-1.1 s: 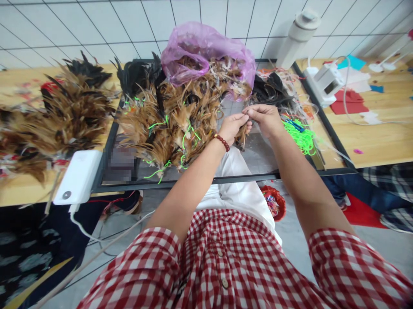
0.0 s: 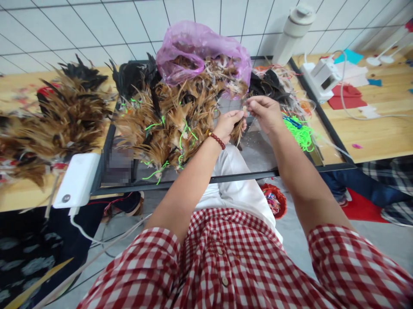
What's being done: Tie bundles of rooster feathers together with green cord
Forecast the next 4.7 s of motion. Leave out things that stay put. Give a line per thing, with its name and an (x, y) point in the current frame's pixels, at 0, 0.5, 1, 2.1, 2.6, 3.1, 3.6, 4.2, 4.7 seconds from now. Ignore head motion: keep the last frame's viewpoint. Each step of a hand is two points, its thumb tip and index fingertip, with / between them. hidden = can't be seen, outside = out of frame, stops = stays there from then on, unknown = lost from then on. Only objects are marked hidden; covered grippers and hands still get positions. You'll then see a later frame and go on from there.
small brown feather bundle: (238, 130) (238, 130) (240, 129) (228, 121) (229, 121) (232, 122) (235, 128) (235, 125) (232, 124)
left hand: (248, 108)/(246, 115) (248, 107)/(244, 116) (249, 107)/(246, 116) (227, 99)/(231, 100) (228, 97)/(232, 103) (234, 100)/(234, 107) (242, 106)/(240, 111) (240, 104)/(239, 110) (235, 102)/(235, 108)
right hand: (249, 102)/(248, 105) (245, 105)/(247, 109) (247, 100)/(243, 108) (278, 106)/(270, 103) (291, 85)/(293, 86) (282, 113)/(283, 113) (302, 111)/(301, 112) (300, 71)/(301, 71) (280, 116)/(278, 115)

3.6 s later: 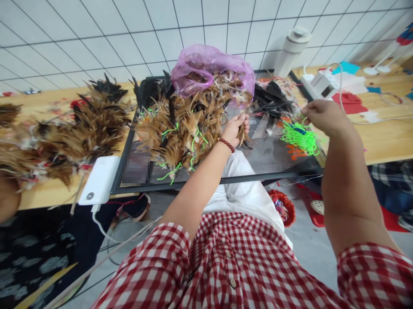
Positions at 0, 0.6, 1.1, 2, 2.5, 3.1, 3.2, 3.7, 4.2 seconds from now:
small brown feather bundle: (242, 133) (242, 129) (239, 129) (243, 128) (241, 126) (253, 130) (249, 129) (241, 128) (239, 127)
short green cord: hidden hidden (280, 124) (248, 116) (246, 114) (255, 121) (254, 119) (250, 116) (244, 115)
left hand: (248, 112)/(246, 118) (246, 111)/(245, 116) (242, 109)/(241, 115) (248, 118)/(249, 123) (245, 116)/(246, 122) (257, 127)/(257, 133) (258, 121)/(255, 127) (251, 111)/(248, 118) (247, 110)/(245, 117)
right hand: (304, 116)/(304, 117) (300, 82)/(301, 82) (284, 121)/(282, 121) (246, 115)/(246, 113) (247, 119)/(248, 119) (251, 116)/(250, 120) (251, 114)/(251, 119) (245, 115)/(248, 121) (244, 119)/(245, 122)

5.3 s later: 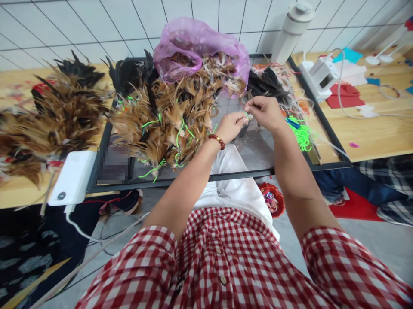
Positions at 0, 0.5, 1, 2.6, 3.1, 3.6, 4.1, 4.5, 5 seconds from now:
small brown feather bundle: (242, 126) (242, 125) (239, 123) (231, 109) (231, 118) (241, 125) (239, 122) (239, 122) (233, 119)
short green cord: (247, 115) (248, 116) hidden (235, 104) (236, 110) (241, 112) (231, 102) (233, 102) (232, 108)
left hand: (245, 120)/(245, 126) (246, 119)/(245, 125) (245, 118)/(241, 124) (237, 101)/(238, 101) (235, 97)/(234, 104) (240, 117)/(238, 121) (235, 108)/(237, 115) (238, 107)/(240, 113) (239, 109)/(235, 105)
right hand: (245, 109)/(244, 112) (241, 110)/(246, 113) (236, 118)/(245, 117) (237, 108)/(234, 111) (241, 106)/(237, 107) (242, 104)/(238, 106) (235, 112)/(238, 111) (235, 111)/(238, 110) (232, 117)/(233, 107)

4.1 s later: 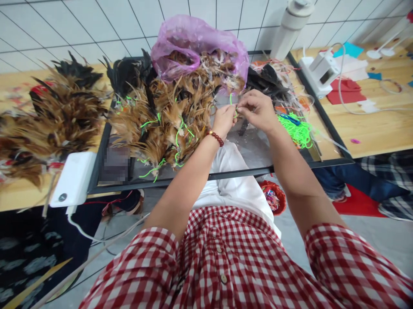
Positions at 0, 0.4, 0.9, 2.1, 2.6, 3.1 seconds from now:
small brown feather bundle: (239, 120) (239, 121) (233, 118) (235, 110) (237, 100) (231, 111)
short green cord: (231, 100) (232, 101) (231, 106) (230, 108) (238, 108) (239, 108)
left hand: (235, 106)/(236, 113) (238, 105)/(240, 111) (239, 108)/(235, 104) (233, 108)/(232, 102) (231, 114)/(231, 109) (233, 114)/(229, 110)
right hand: (235, 110)/(237, 109) (235, 109)/(237, 108) (232, 116)/(233, 105) (235, 106)/(235, 109) (238, 102)/(240, 103) (243, 101)/(244, 103)

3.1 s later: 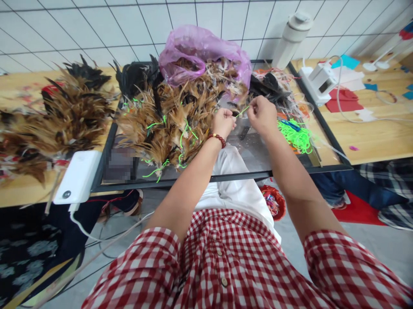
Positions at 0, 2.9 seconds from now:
small brown feather bundle: (234, 115) (208, 145)
short green cord: (241, 112) (203, 155)
right hand: (246, 106)/(247, 108) (239, 114)/(236, 115)

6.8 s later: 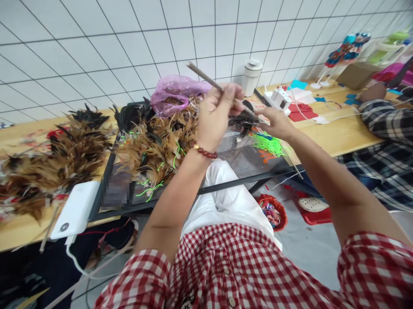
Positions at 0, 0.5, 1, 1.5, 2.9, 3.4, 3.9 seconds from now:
long wooden stick: (223, 91) (191, 127) (226, 159) (224, 158) stops
long pale string: (263, 110) (263, 110) (265, 114) (276, 113) (251, 77) (270, 88) (249, 98)
left hand: (230, 78)/(236, 93) (182, 164)/(193, 167) (231, 178)/(232, 178) (213, 171)/(224, 161) (235, 79)/(235, 85) (210, 9)/(221, 30) (228, 71)/(228, 78)

